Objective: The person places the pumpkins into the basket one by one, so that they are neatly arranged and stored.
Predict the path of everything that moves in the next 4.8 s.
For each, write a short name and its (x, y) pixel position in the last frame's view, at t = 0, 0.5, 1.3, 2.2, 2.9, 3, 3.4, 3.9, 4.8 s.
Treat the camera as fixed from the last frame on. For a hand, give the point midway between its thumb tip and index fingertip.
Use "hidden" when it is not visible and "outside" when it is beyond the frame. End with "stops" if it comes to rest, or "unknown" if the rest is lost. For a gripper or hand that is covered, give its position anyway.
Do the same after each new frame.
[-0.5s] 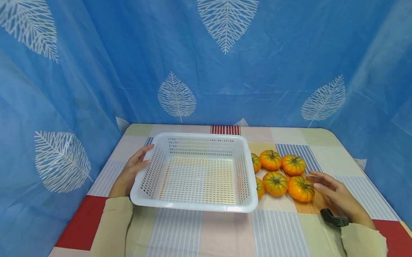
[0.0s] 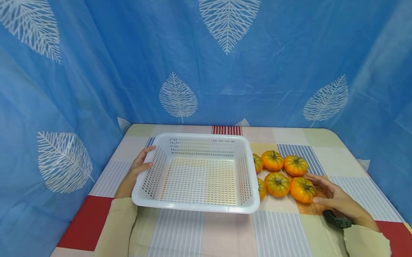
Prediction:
small orange pumpkin: (303, 190) (304, 189) (309, 185) (307, 179) (300, 176) (299, 176) (294, 173) (287, 169) (275, 162)
right hand: (311, 186) (309, 187) (316, 183) (313, 176) (307, 174) (305, 173) (300, 171) (293, 167) (281, 160)

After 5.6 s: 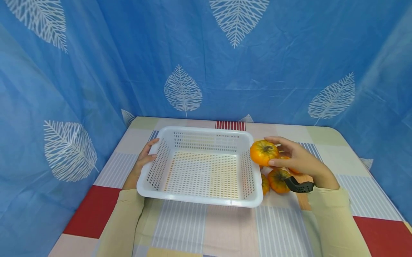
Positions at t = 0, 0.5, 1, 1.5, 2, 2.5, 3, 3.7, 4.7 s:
small orange pumpkin: (264, 153) (255, 150) (242, 151) (230, 151) (220, 152) (210, 151) (201, 151) (191, 149) (184, 150)
right hand: (269, 151) (259, 148) (246, 148) (232, 149) (223, 149) (213, 148) (202, 148) (194, 146) (186, 147)

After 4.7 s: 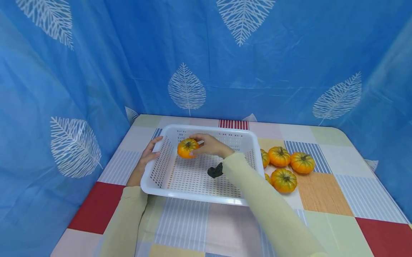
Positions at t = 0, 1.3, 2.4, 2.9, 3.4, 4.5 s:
small orange pumpkin: (188, 148) (181, 153) stops
right hand: (190, 146) (183, 150) (186, 147) (187, 143) (189, 136) (203, 130)

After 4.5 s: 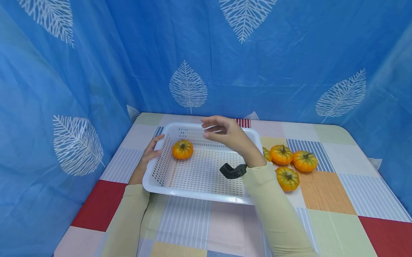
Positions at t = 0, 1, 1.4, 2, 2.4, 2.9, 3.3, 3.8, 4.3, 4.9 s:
right hand: (204, 129) (231, 144) (243, 150) (262, 153) (272, 153) (288, 150) (302, 143) (314, 140) (321, 143) (322, 151)

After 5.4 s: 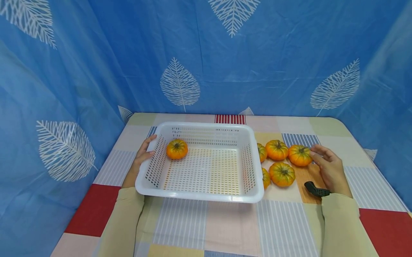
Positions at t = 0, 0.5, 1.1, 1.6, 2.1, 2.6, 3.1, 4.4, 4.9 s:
small orange pumpkin: (300, 156) (300, 156) (301, 155) (301, 155) (302, 154) (306, 152) (308, 151) (298, 141) (290, 142)
right hand: (315, 148) (309, 150) (307, 151) unknown

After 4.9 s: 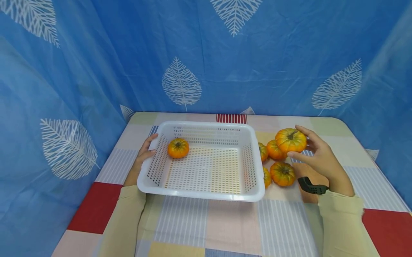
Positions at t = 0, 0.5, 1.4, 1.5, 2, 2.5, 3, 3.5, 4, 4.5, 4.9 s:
small orange pumpkin: (291, 141) (282, 146) (263, 146) (262, 145) (249, 140) (234, 137) (223, 137) (213, 139) (206, 140) (200, 143) (200, 144)
right hand: (296, 140) (286, 144) (266, 145) (265, 143) (252, 138) (237, 134) (226, 135) (216, 137) (208, 139) (201, 141) (201, 143)

